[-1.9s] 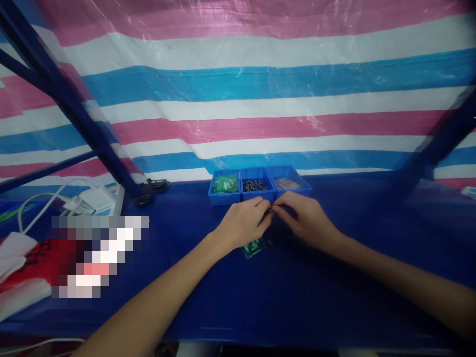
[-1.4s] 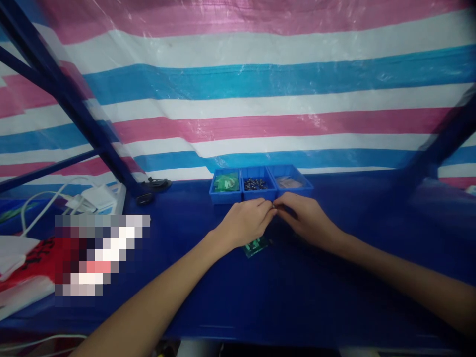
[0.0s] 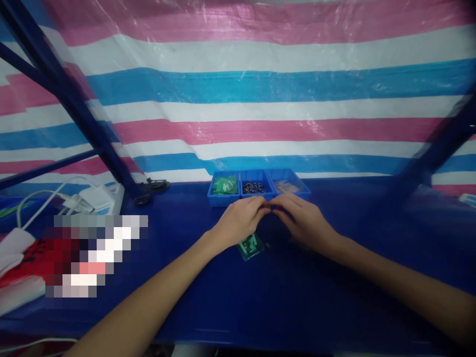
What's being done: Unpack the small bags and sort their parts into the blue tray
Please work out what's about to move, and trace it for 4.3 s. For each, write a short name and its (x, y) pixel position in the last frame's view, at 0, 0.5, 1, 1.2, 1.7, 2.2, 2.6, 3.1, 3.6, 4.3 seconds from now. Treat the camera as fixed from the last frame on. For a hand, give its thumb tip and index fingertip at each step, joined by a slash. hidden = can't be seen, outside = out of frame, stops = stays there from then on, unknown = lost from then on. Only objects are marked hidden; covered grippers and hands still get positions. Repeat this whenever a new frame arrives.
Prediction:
left hand: (269, 210)/(268, 211) (267, 203)/(269, 208) (253, 206)/(252, 207) (258, 212)/(254, 214) (260, 218)/(257, 218) (260, 218)/(258, 219) (265, 224)/(260, 223) (271, 220)/(264, 220) (268, 219)/(270, 211) (272, 210)/(267, 218)
right hand: (278, 210)/(267, 206) (273, 204)/(270, 206) (265, 224)/(266, 226) (271, 251)/(270, 247) (274, 229)/(273, 232) (273, 227)/(269, 229) (275, 221)/(271, 223) (275, 216)/(268, 217) (271, 216)/(272, 220) (274, 213)/(271, 212)

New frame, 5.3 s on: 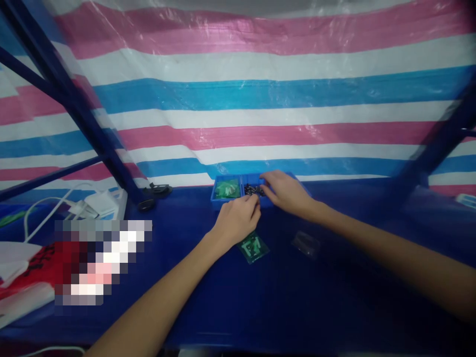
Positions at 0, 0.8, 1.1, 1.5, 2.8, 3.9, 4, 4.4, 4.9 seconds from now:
small bag of green parts: (254, 248) (255, 247) (259, 240) (269, 222) (272, 216) (282, 211) (283, 210) (279, 208) (280, 206)
left hand: (258, 206)/(257, 208) (257, 220)/(252, 226) (262, 216)/(257, 225) (268, 197)/(270, 217) (276, 209)/(274, 207) (276, 228)/(275, 204) (274, 226)/(275, 199) (273, 213)/(271, 210) (276, 219)/(276, 196)
right hand: (264, 185)/(260, 180) (268, 258)/(263, 255) (272, 247)/(271, 248) (282, 217)/(279, 220) (276, 228)/(269, 202) (279, 210)/(278, 204) (279, 210)/(278, 201) (284, 201)/(276, 197) (280, 207)/(276, 203)

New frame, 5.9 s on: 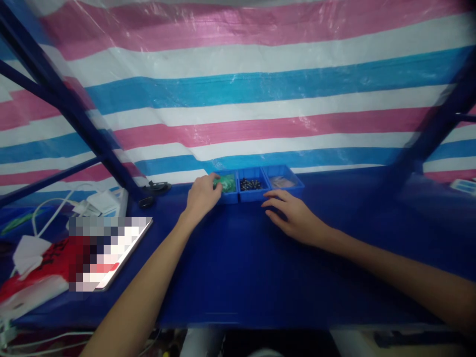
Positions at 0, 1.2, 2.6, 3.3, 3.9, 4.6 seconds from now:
small clear bag of brownish parts: hidden (272, 213) (266, 207) (268, 204) (272, 199) (269, 193)
left hand: (219, 184)/(220, 178) (267, 222)/(268, 209) (260, 208)/(262, 201) (264, 212)/(268, 192) (261, 210)/(269, 189) (259, 202)/(265, 183)
right hand: (269, 213)/(262, 208) (270, 205)/(270, 211) (265, 210)/(262, 210) (267, 201)/(268, 209) (273, 198)/(276, 213) (276, 194)/(269, 198)

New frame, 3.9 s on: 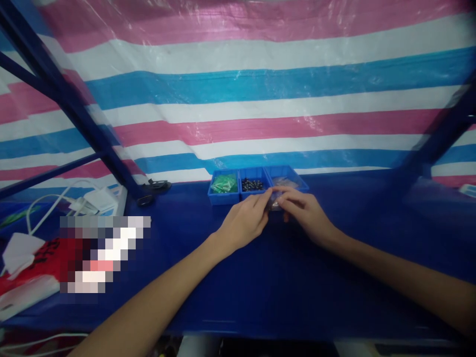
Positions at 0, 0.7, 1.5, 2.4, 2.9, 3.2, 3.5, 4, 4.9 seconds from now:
small clear bag of brownish parts: (277, 200) (273, 194) (275, 199) (281, 185) (284, 183) (284, 183) (284, 183) (284, 183) hidden
left hand: (265, 212)/(274, 190) (263, 203)/(270, 184) (270, 211)/(276, 190) (264, 211)/(271, 201) (261, 213)/(261, 211) (262, 214)/(261, 213) (261, 214)/(261, 212) (263, 214)/(264, 213) (262, 208)/(266, 205)
right hand: (278, 200)/(281, 216) (281, 196)/(274, 200) (282, 195)/(280, 204) (283, 196)/(277, 195) (272, 216)/(268, 214) (272, 217)/(267, 214) (272, 217)/(267, 214) (272, 215)/(271, 218) (273, 213)/(265, 210)

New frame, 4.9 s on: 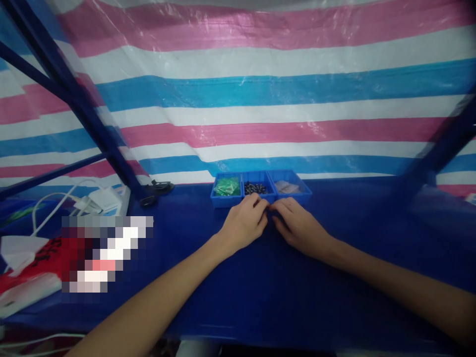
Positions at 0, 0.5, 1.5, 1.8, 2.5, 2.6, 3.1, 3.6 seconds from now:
blue tray of green parts: (227, 189) (226, 186) (229, 208) (227, 209) (232, 217) (235, 219) (246, 222) (256, 218)
left hand: (265, 212)/(269, 209) (246, 198)/(246, 194) (236, 181)/(234, 175) (228, 176)/(228, 184) (231, 182)/(223, 189) (234, 180)/(226, 188) (249, 175)/(243, 187) (256, 181)/(258, 181)
right hand: (276, 217)/(268, 214) (276, 218)/(266, 213) (270, 245)/(247, 225) (269, 248)/(246, 226) (266, 248)/(248, 234) (266, 248)/(247, 236) (268, 245)/(259, 238) (273, 234)/(261, 214)

